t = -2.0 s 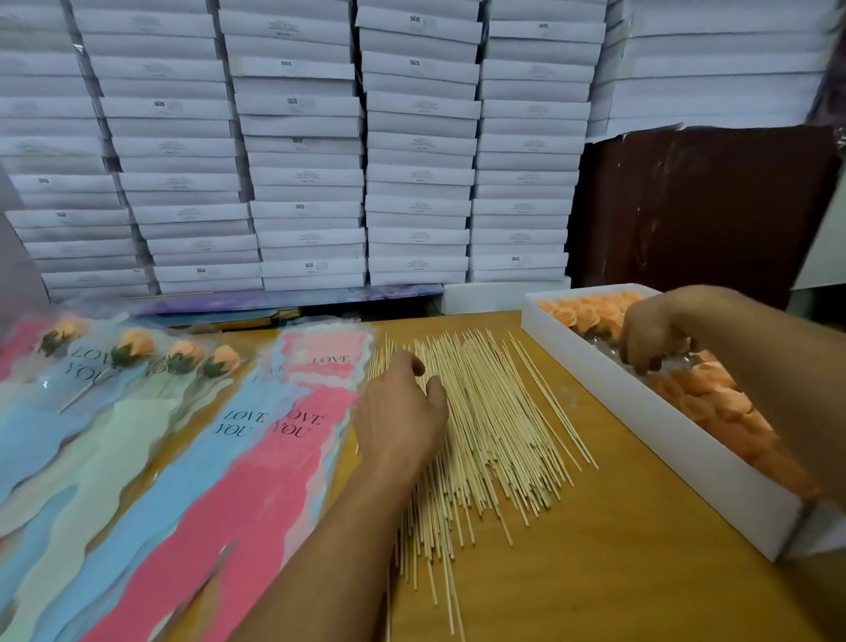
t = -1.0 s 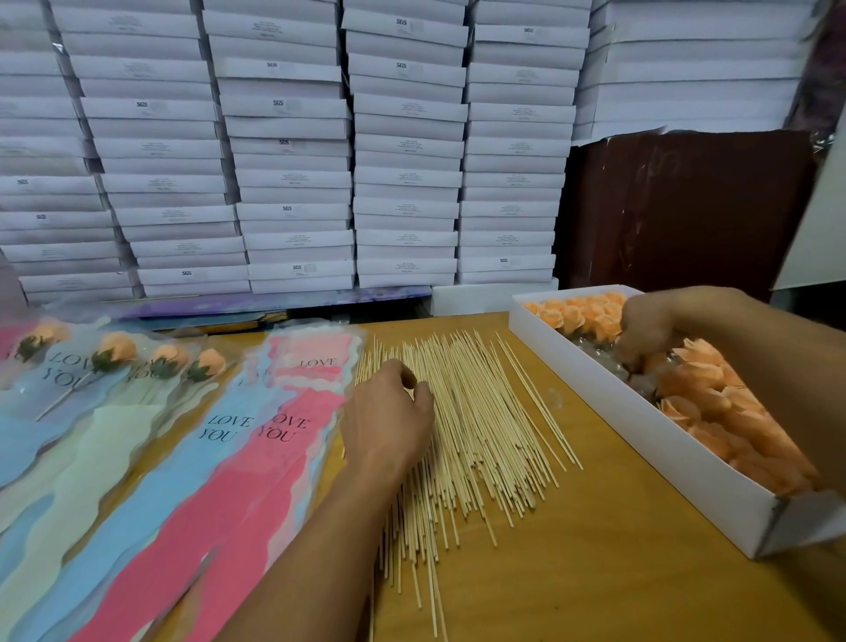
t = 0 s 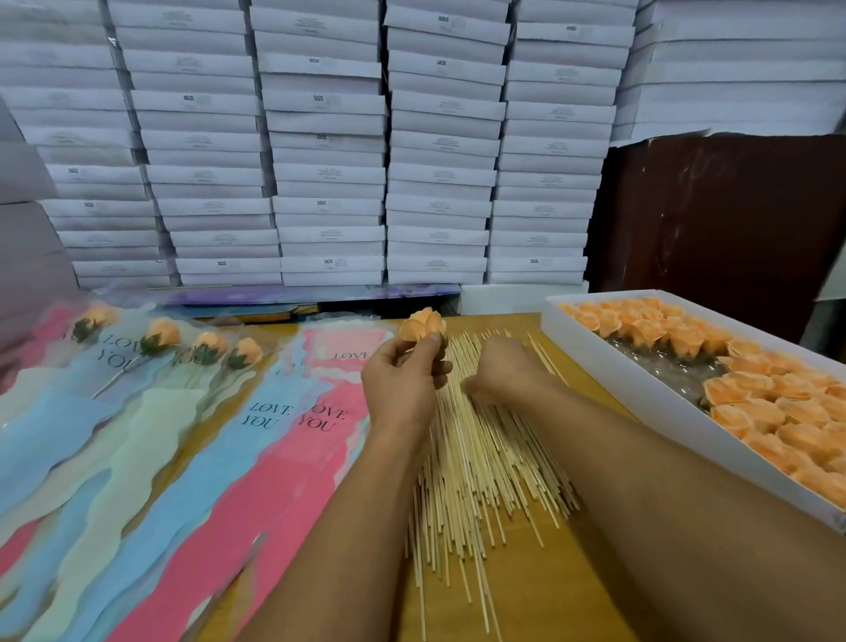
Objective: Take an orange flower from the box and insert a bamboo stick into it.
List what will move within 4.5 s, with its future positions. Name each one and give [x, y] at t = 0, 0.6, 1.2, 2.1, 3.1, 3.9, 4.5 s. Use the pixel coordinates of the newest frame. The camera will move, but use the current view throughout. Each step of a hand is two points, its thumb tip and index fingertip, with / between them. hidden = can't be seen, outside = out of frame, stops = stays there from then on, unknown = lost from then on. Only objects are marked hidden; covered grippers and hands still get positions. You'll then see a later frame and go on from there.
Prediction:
orange rose head: [423, 327] [416, 331] [401, 320] [406, 318] stops
thin bamboo stick: hidden hidden [526, 455] [504, 464] [500, 462] [506, 462] [511, 463]
left hand: [434, 336]/[435, 342] [424, 338]/[432, 343] [415, 326]/[425, 328] [415, 316]/[425, 322] [415, 315]/[428, 322] stops
right hand: [467, 383]/[485, 374] [492, 374]/[485, 379] [463, 348]/[446, 373] [442, 380]/[415, 325] [446, 378]/[419, 325] [438, 382]/[420, 318] [448, 377]/[428, 325]

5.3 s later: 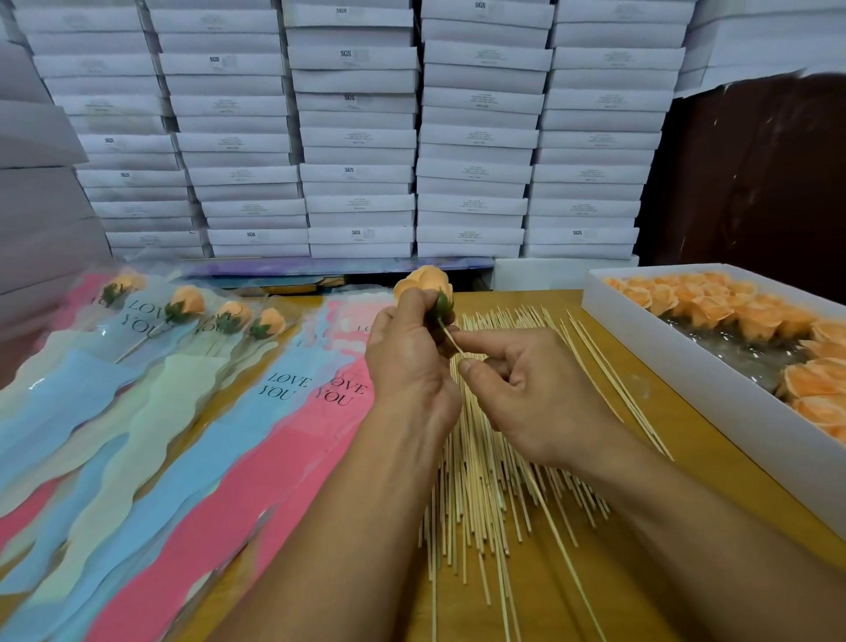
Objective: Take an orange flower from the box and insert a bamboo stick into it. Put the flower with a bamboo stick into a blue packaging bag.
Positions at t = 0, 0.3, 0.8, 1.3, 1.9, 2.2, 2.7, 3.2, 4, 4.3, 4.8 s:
orange rose head: [426, 291] [429, 290] [489, 270] [486, 279] [480, 285] [483, 277] [479, 274] [486, 271] [463, 290] stops
thin bamboo stick: [521, 461] [546, 461] [587, 453] [578, 455] [576, 458] [565, 457] [547, 464] [596, 463] [566, 469] [587, 468] [580, 472]
blue LOVE YOU packaging bag: [215, 450] [215, 450] [215, 450] [219, 455] [224, 462] [220, 460] [308, 457] [483, 543] [452, 545] [470, 550] [458, 550]
left hand: [437, 301]/[425, 298] [446, 297]/[440, 302] [451, 333]/[436, 329] [362, 342]/[351, 342] [306, 364]/[284, 386] [309, 339]/[292, 352] [483, 392]/[468, 374] [456, 307]/[402, 369] [457, 362]/[445, 322] [448, 364]/[442, 354] [442, 366]/[444, 346]
right hand: [462, 358]/[438, 319] [470, 349]/[444, 324] [511, 321]/[494, 320] [509, 327]/[493, 324] [506, 335]/[490, 330] [501, 329]/[493, 349] [488, 333]/[485, 352] [504, 324]/[501, 340] [489, 345]/[481, 364] [497, 342]/[491, 361] [495, 349]/[488, 368]

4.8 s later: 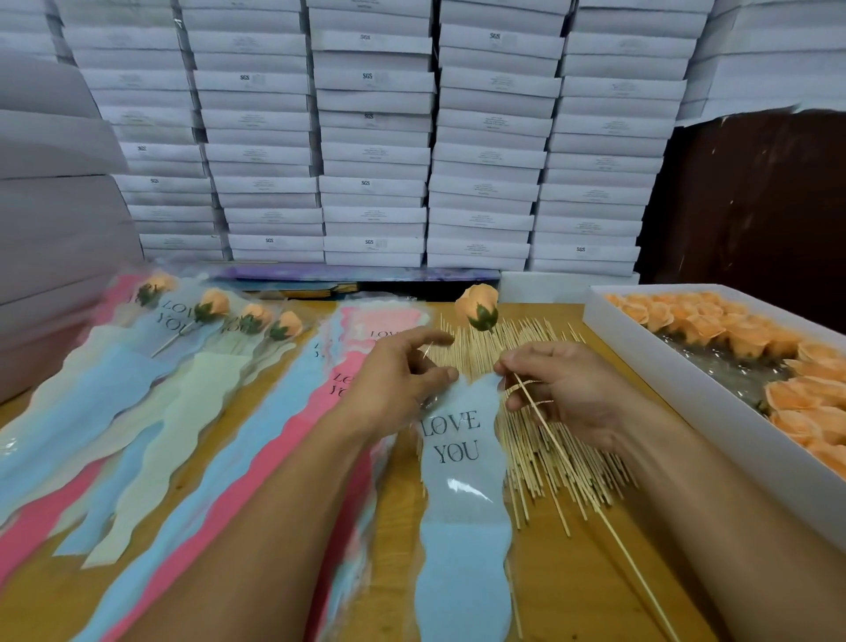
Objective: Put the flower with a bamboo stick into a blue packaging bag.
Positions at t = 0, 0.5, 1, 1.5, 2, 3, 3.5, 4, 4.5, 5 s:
orange rose head: [477, 306] [477, 307] [475, 306] [469, 309] [468, 316] [552, 222] [481, 246] [465, 281] [478, 307] [481, 349]
thin bamboo stick: [574, 470] [581, 475] [590, 478] [585, 479] [587, 484] [503, 345] [487, 409] [477, 438] [472, 466] [455, 501]
blue LOVE YOU packaging bag: [464, 529] [487, 545] [535, 555] [516, 559] [509, 565] [486, 606] [498, 597] [492, 566] [483, 576] [446, 577]
left hand: [452, 370]/[453, 352] [455, 372]/[439, 367] [462, 374]/[452, 360] [443, 377]/[450, 376] [443, 375]/[451, 378] [462, 405]/[472, 401] [464, 386]/[468, 384] [447, 362]/[449, 363] [465, 371]/[469, 370] [461, 373]/[465, 378]
right hand: [500, 357]/[493, 373] [498, 360]/[493, 371] [500, 361]/[494, 372] [495, 364]/[489, 378] [492, 366]/[487, 382] [537, 264]/[525, 257] [473, 301]/[467, 302] [476, 319]/[453, 350] [494, 303]/[479, 300] [487, 336]/[485, 331]

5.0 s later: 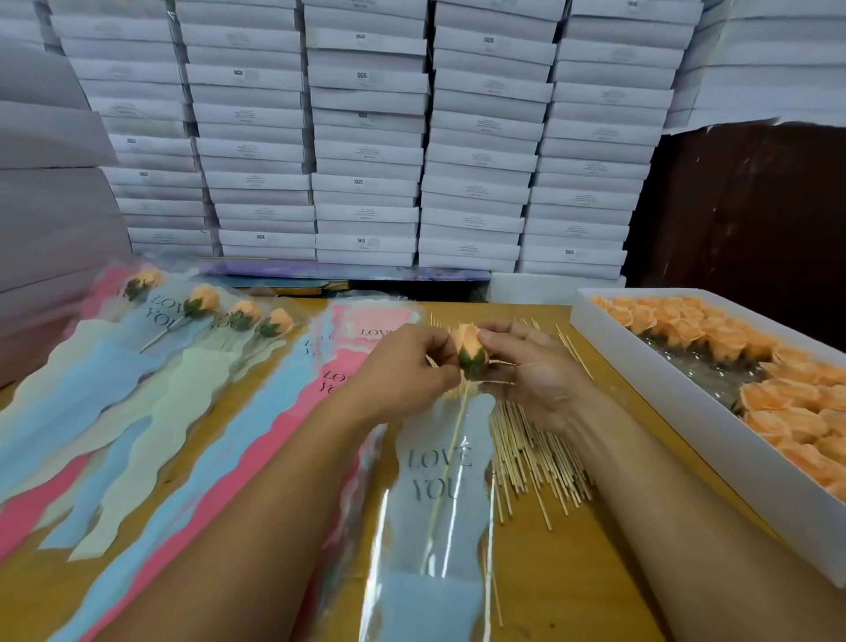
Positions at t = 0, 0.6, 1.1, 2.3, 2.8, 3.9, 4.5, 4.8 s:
orange rose head: [469, 348] [476, 348] [478, 381] [412, 315] [481, 286] [191, 220] [129, 263] [125, 266]
thin bamboo stick: [442, 496] [424, 495] [469, 511] [425, 420] [446, 383] hidden [82, 326] hidden
blue LOVE YOU packaging bag: [431, 569] [410, 555] [467, 543] [438, 467] [428, 441] [62, 364] outside [86, 324]
left hand: [450, 372]/[453, 376] [455, 353]/[456, 361] [458, 359]/[450, 351] [385, 273]/[382, 271] [447, 366]/[425, 368] [140, 316]/[124, 297] [57, 367]/[32, 358] [74, 344]/[34, 309]
right hand: [476, 336]/[473, 331] [483, 332]/[477, 335] [480, 322]/[469, 365] [423, 426]/[422, 434] [446, 362]/[444, 371] [459, 353]/[442, 367] [468, 353]/[452, 364] [467, 356]/[452, 366]

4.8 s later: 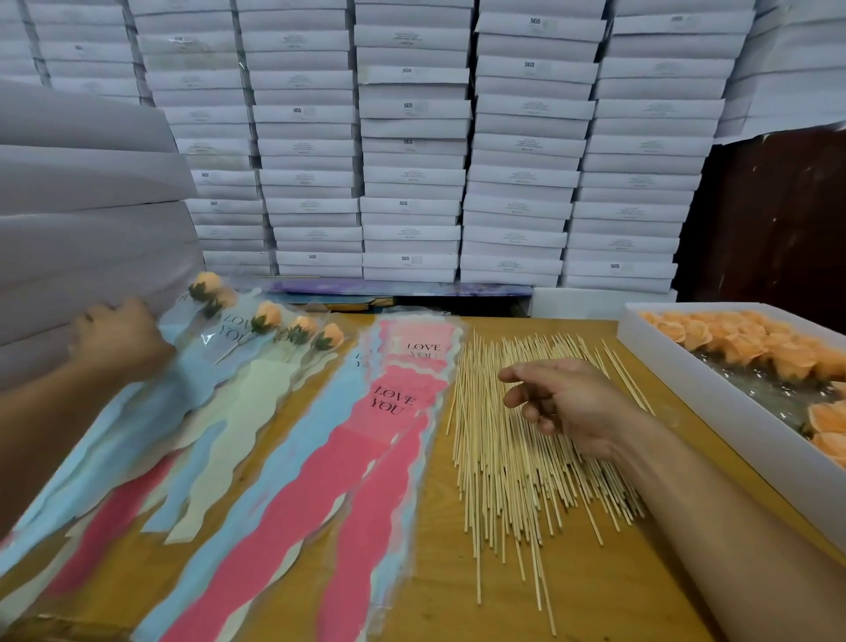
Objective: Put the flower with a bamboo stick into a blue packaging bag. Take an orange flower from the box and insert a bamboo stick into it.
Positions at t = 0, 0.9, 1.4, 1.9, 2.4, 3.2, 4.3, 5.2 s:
orange rose head: hidden hidden hidden hidden hidden [569, 358] [508, 346] [469, 305]
thin bamboo stick: hidden hidden hidden hidden hidden hidden [568, 412] [557, 432]
left hand: [164, 354]/[134, 324] [515, 371]/[505, 364] [519, 377]/[505, 372] [522, 377]/[508, 371] [520, 380]/[508, 376] [587, 384]/[569, 350] [521, 349]/[512, 371] [477, 306]/[491, 309]
right hand: [513, 370]/[498, 380] [538, 355]/[526, 358] [636, 320]/[634, 319] [782, 418]/[807, 395] [815, 421]/[830, 405] [558, 362]/[582, 374] [563, 400]/[567, 419] [540, 415]/[506, 399]

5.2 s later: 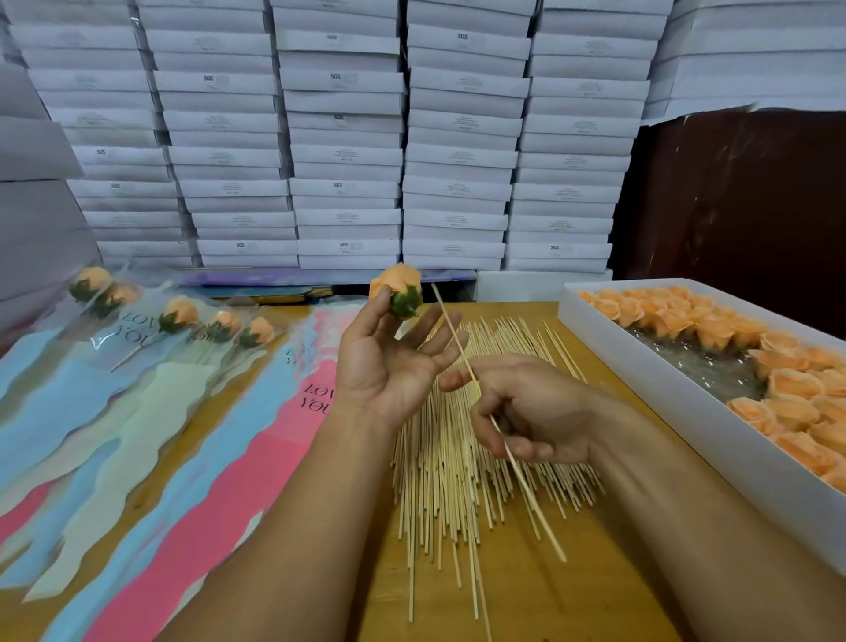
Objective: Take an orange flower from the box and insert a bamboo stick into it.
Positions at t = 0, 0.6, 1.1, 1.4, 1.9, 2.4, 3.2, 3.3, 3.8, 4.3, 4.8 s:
orange rose head: [398, 290] [414, 301] [396, 286] [400, 282] [395, 279] [401, 273] [401, 274] [401, 275] [391, 250] [391, 254] [395, 269]
thin bamboo stick: [494, 421] [518, 458] [538, 455] [522, 453] [504, 452] [500, 445] [513, 445] [513, 445] [510, 427] [514, 427] [515, 443]
left hand: [406, 291]/[423, 294] [422, 303]/[435, 308] [394, 275]/[418, 292] [387, 262]/[421, 295] [389, 264]/[415, 285] [396, 258]/[419, 278] [396, 258]/[416, 277] [396, 259]/[416, 275] [391, 236]/[408, 255] [399, 247]/[404, 265] [408, 258]/[416, 279]
right hand: [477, 405]/[442, 390] [474, 360]/[436, 336] [463, 361]/[424, 316] [455, 331]/[431, 284] [442, 351]/[410, 289] [447, 347]/[409, 279] [450, 350]/[410, 288] [450, 351]/[409, 288] [458, 339]/[410, 279] [453, 336]/[411, 330] [446, 341]/[405, 341]

